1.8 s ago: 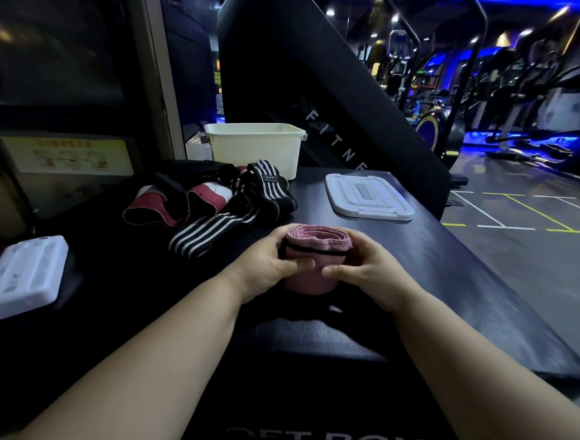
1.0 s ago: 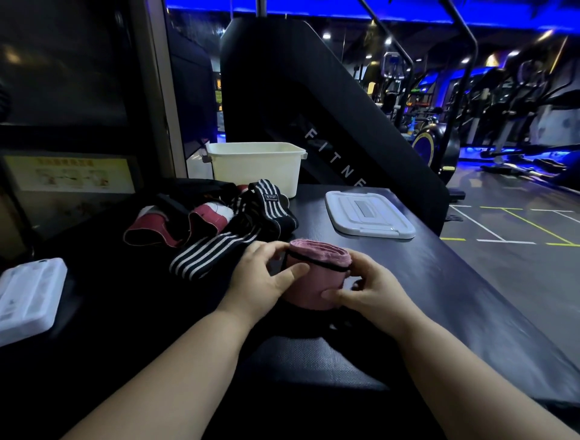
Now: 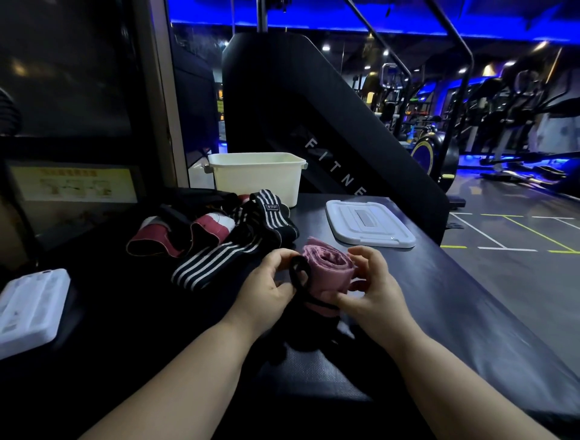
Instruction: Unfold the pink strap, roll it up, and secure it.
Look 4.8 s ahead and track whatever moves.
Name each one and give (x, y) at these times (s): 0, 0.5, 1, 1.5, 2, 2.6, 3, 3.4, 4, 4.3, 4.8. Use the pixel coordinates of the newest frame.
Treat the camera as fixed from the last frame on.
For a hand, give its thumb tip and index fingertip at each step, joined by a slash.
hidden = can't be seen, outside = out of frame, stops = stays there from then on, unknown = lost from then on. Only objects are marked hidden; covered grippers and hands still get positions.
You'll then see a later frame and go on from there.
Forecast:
rolled pink strap with black loops: (325, 276) (334, 280) (334, 293) (338, 297) (336, 297) (335, 298) (334, 299) (335, 299) (329, 300) (330, 297) (333, 292)
left hand: (298, 278)/(302, 259) (321, 279)/(320, 266) (300, 271)/(304, 270) (292, 269)/(293, 264) (279, 261)/(271, 261) (292, 267)/(296, 264) (282, 268)/(273, 262) (301, 272)/(294, 284) (303, 276)/(302, 283) (301, 275)/(299, 284) (309, 280)/(306, 281)
right hand: (319, 298)/(344, 256) (325, 296)/(341, 251) (328, 310)/(333, 258) (334, 316)/(337, 259) (340, 322)/(331, 257) (335, 319)/(332, 262) (335, 321)/(333, 268) (334, 326)/(337, 269) (334, 327)/(322, 270) (327, 319)/(332, 274) (335, 308)/(329, 266)

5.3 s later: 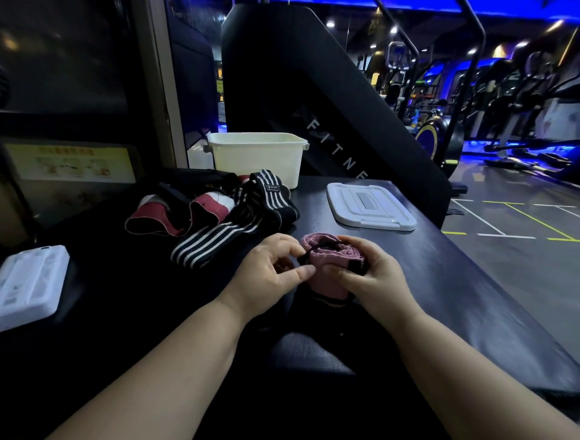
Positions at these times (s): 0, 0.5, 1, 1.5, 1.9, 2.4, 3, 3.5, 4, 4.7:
left hand: (314, 269)/(307, 262) (307, 264)/(304, 253) (318, 275)/(310, 262) (317, 261)/(313, 258) (320, 259)/(313, 260) (306, 272)/(312, 258) (325, 268)/(317, 255) (314, 268)/(308, 254) (321, 268)/(315, 256) (321, 278)/(314, 264)
right hand: (324, 274)/(334, 241) (329, 282)/(336, 242) (327, 269)/(330, 240) (325, 261)/(331, 238) (321, 255)/(332, 240) (329, 267)/(334, 238) (323, 267)/(333, 246) (336, 281)/(329, 235) (328, 289)/(330, 247) (327, 281)/(329, 245)

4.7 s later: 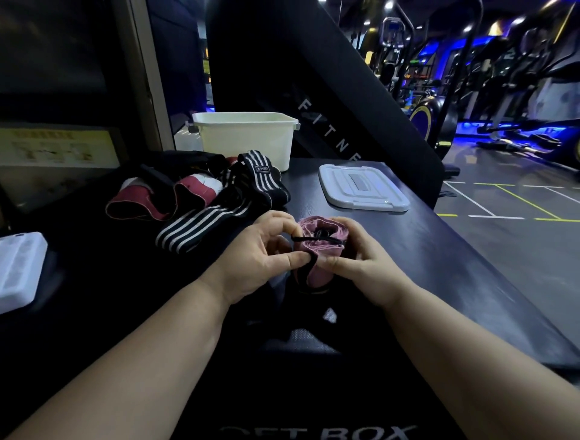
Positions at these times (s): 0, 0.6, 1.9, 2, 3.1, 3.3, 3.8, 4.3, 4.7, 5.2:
left hand: (311, 260)/(304, 246) (314, 246)/(299, 242) (301, 248)/(299, 240) (303, 246)/(299, 240) (301, 259)/(291, 248) (301, 257)/(292, 250) (298, 247)/(292, 225) (311, 246)/(305, 217) (311, 254)/(301, 223) (313, 251)/(305, 220)
right hand: (318, 262)/(320, 226) (319, 254)/(315, 223) (313, 252)/(315, 223) (313, 251)/(315, 224) (312, 252)/(317, 226) (310, 254)/(317, 227) (311, 261)/(327, 233) (322, 255)/(316, 221) (319, 261)/(321, 227) (320, 265)/(321, 225)

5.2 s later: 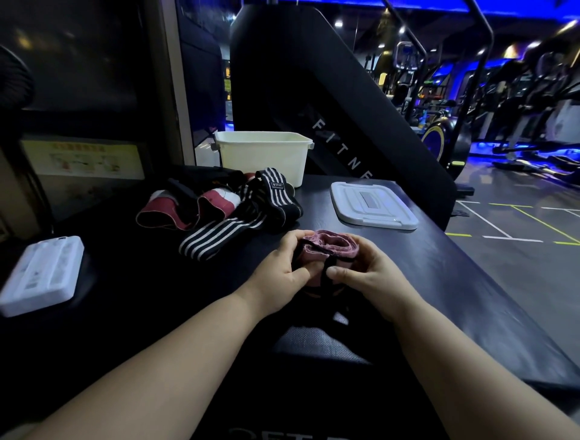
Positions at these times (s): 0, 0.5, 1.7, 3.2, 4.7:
left hand: (322, 263)/(316, 234) (318, 262)/(317, 235) (326, 259)/(328, 240) (325, 260)/(319, 233) (312, 231)/(325, 227)

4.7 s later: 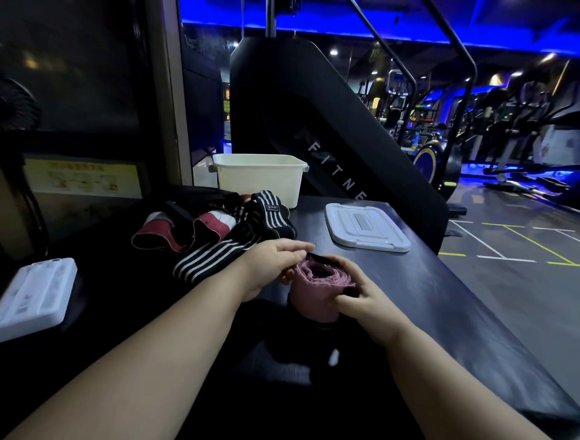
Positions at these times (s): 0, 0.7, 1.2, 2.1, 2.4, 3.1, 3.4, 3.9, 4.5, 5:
rolled pink strap with black loops: (319, 289) (325, 292) (325, 298) (331, 280) (319, 284) (324, 288) (324, 288) (320, 290) (328, 303) (326, 302)
left hand: (305, 255)/(317, 251) (286, 240)/(286, 244) (291, 247)/(294, 244) (309, 289)/(307, 283) (302, 276)/(303, 271) (305, 281)/(309, 280) (300, 293)/(305, 287) (305, 279)/(306, 278) (314, 293)/(311, 281) (308, 292)/(305, 290)
right hand: (331, 306)/(319, 264) (323, 312)/(321, 274) (327, 318)/(312, 281) (311, 290)/(339, 272) (324, 305)/(332, 274) (315, 313)/(317, 262) (315, 309)/(322, 268) (336, 321)/(316, 266) (332, 334)/(317, 283) (327, 330)/(308, 288)

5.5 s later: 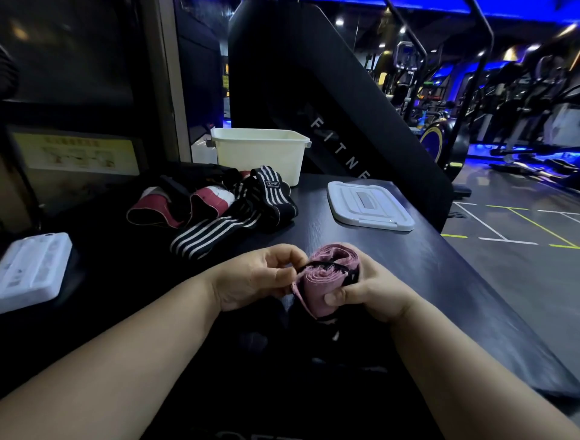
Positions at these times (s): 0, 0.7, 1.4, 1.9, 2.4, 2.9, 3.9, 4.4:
rolled pink strap with black loops: (325, 279) (329, 277) (325, 273) (326, 273) (331, 262) (331, 259) (329, 260) (327, 264)
left hand: (305, 279)/(309, 271) (309, 288)/(305, 273) (314, 268)/(307, 260) (314, 278)/(307, 266) (316, 256)/(312, 250) (317, 251)/(317, 247) (322, 256)/(317, 245) (329, 272)/(320, 242)
right hand: (327, 303)/(314, 260) (326, 299)/(318, 255) (322, 289)/(320, 249) (322, 287)/(320, 250) (320, 263)/(329, 239) (322, 258)/(329, 236) (321, 262)/(337, 246) (325, 289)/(335, 258)

